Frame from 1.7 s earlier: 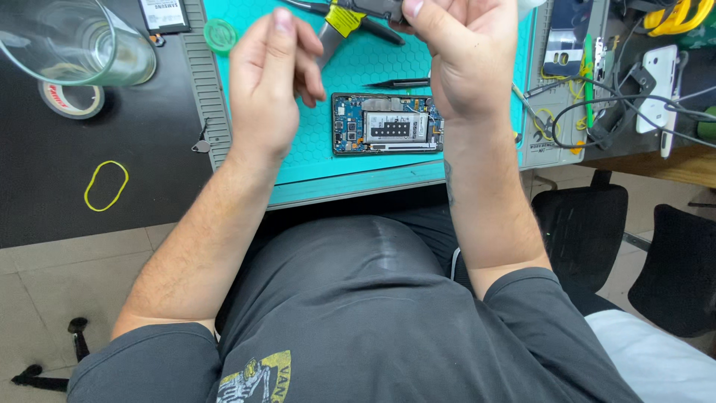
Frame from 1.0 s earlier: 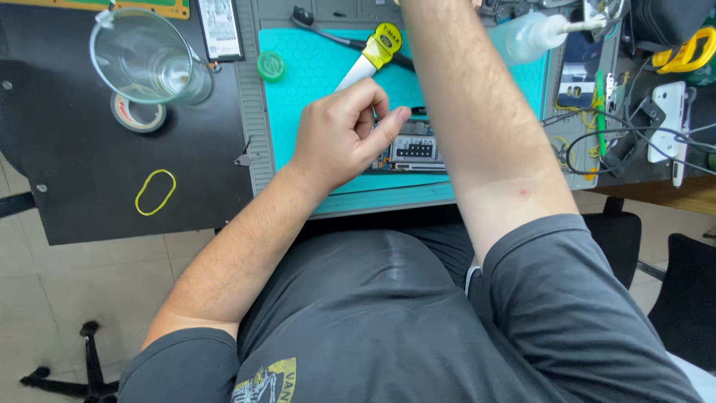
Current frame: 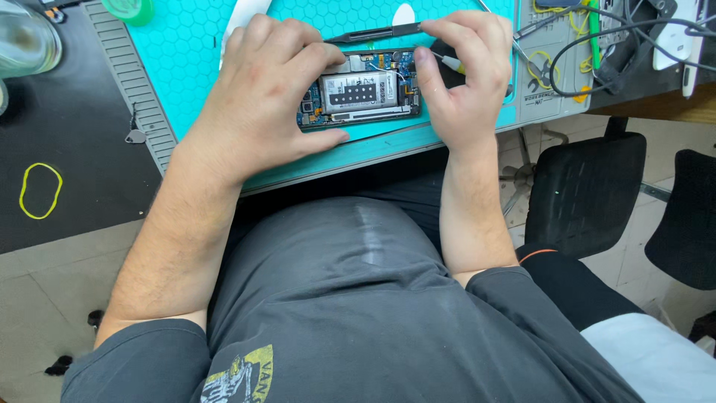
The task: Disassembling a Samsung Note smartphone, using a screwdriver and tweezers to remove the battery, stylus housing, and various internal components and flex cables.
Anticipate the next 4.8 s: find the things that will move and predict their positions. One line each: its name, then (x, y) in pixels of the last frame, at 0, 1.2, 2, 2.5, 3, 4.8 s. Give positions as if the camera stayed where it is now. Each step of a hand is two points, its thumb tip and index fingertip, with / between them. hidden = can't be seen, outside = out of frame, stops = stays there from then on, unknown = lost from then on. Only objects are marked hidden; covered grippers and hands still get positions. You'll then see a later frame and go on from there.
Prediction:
black tweezers: (375, 34) (375, 34) (375, 34) (408, 34) (441, 35) hidden
right hand: (423, 45)/(426, 29) (401, 61)/(400, 65) (434, 53)/(427, 46) unknown

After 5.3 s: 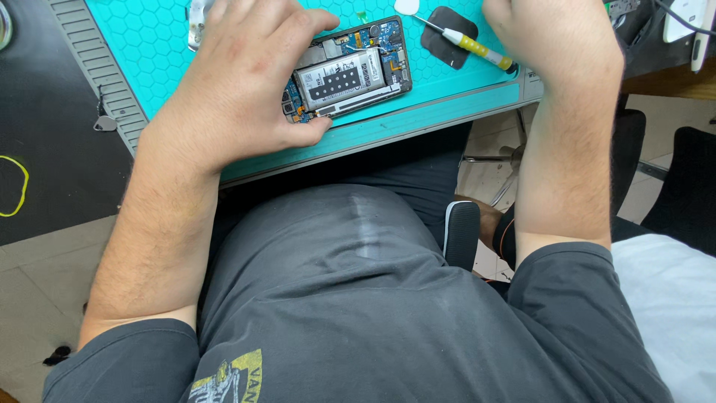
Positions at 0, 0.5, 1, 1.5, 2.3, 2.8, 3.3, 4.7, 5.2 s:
opened Samsung Note smartphone: (339, 74) (338, 78) (330, 76) (324, 79) stops
double-ended metal spudger: hidden hidden (359, 134) (309, 126) (295, 127) (316, 137) (311, 138) (436, 119) (437, 100)
left hand: (320, 118)/(327, 26) (305, 133)/(332, 35) (298, 145)/(288, 59) (297, 128)/(292, 51) (287, 122)/(288, 56) (288, 122)/(290, 51) (286, 119)/(285, 59) (297, 143)/(278, 56) (296, 138)/(279, 55)

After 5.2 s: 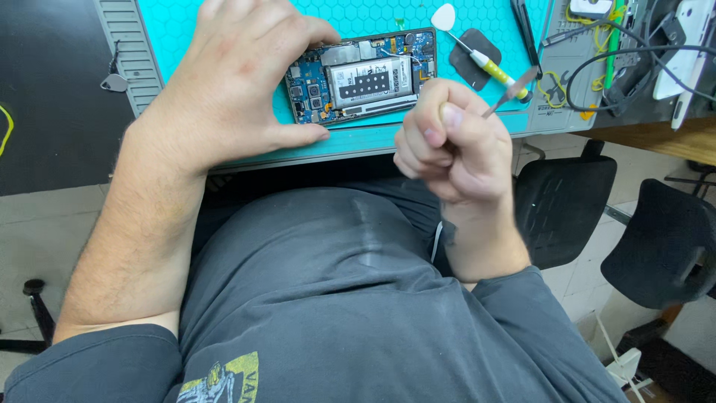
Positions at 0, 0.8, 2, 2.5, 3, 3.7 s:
opened Samsung Note smartphone: (360, 77) (372, 74) stops
double-ended metal spudger: (488, 113) (450, 73) (478, 70) (478, 75) (480, 89) (492, 76)
left hand: (320, 132)/(323, 45) (335, 120)/(353, 61) (340, 130)/(356, 57) (341, 128)/(362, 46) (359, 121)/(358, 57) (362, 107)/(356, 50)
right hand: (440, 108)/(433, 135) (454, 68)/(483, 88) (454, 70)/(465, 66) (448, 71)/(460, 71) (453, 79)/(467, 83) (455, 69)/(468, 72)

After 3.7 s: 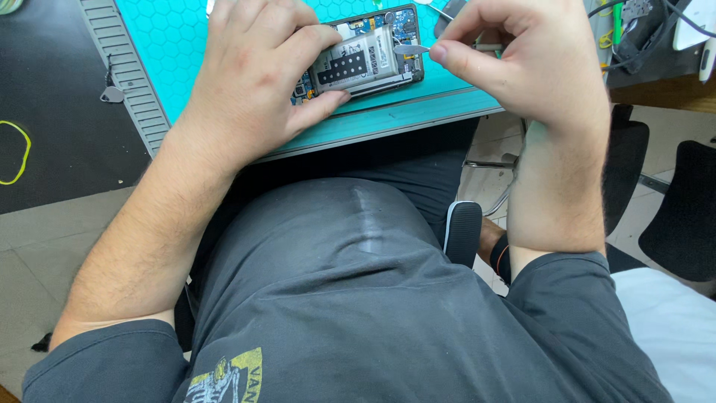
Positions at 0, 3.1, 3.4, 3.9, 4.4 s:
opened Samsung Note smartphone: (349, 58) (356, 60) (358, 72) (359, 67) (361, 66)
double-ended metal spudger: (475, 47) (467, 46) (493, 76) (473, 70) (472, 72)
right hand: (436, 44)/(451, 46) (457, 44)/(460, 34) (475, 64)/(471, 58) (457, 64)/(459, 60) (458, 65)/(457, 62)

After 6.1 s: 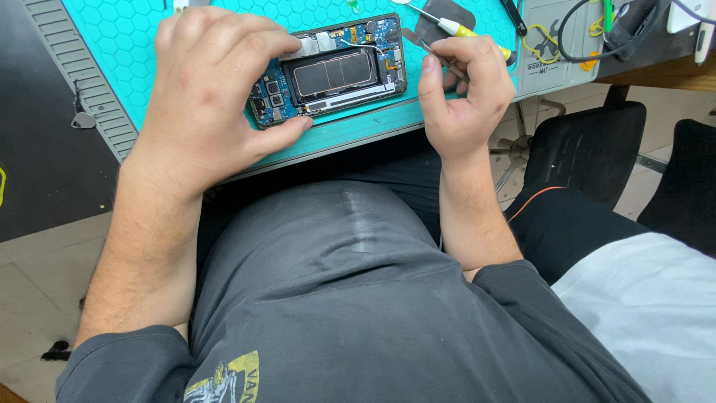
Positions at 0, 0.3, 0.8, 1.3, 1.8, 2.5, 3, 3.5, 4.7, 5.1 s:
opened Samsung Note smartphone: (328, 72) (328, 71) (337, 72) (339, 55) (336, 65) (306, 65) (316, 58) (317, 56) (312, 72) (313, 69)
double-ended metal spudger: (447, 63) (449, 63) (481, 66) (504, 66) (492, 63) (445, 44) (425, 58) stops
left hand: (305, 117)/(292, 47) (306, 114)/(295, 47) (354, 115)/(344, 34) (372, 99)/outside (360, 110)/(342, 8) (333, 101)/(319, 1) (336, 92)/outside (340, 95)/outside (330, 106)/(328, 12) (330, 107)/(329, 12)
right hand: (434, 56)/(436, 55) (439, 55)/(440, 51) (451, 54)/(451, 48) (458, 61)/(460, 55) (446, 53)/(449, 49) (420, 54)/(423, 40) (378, 100)/(392, 79) (377, 99)/(398, 66) (474, 58)/(451, 48) (438, 75)/(431, 78)

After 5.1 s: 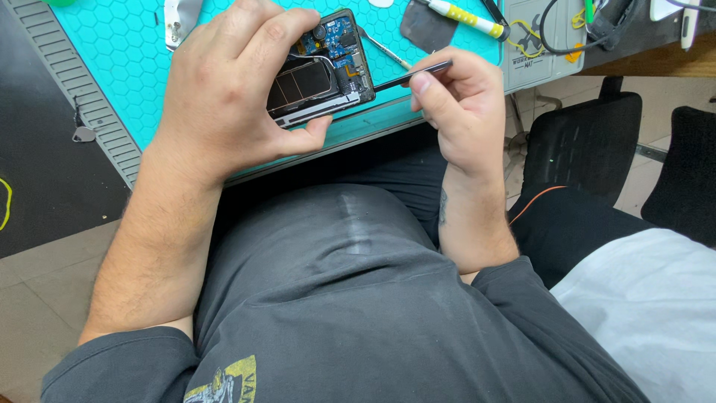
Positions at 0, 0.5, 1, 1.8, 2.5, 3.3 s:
black S Pen stylus: (398, 81) (462, 55) (459, 57) (441, 66) (329, 142) (389, 94)
right hand: (421, 76)/(415, 79) (488, 50)/(483, 56) (485, 51)/(480, 57) (467, 57)/(462, 65) (354, 137)/(349, 133) (413, 81)/(407, 91)

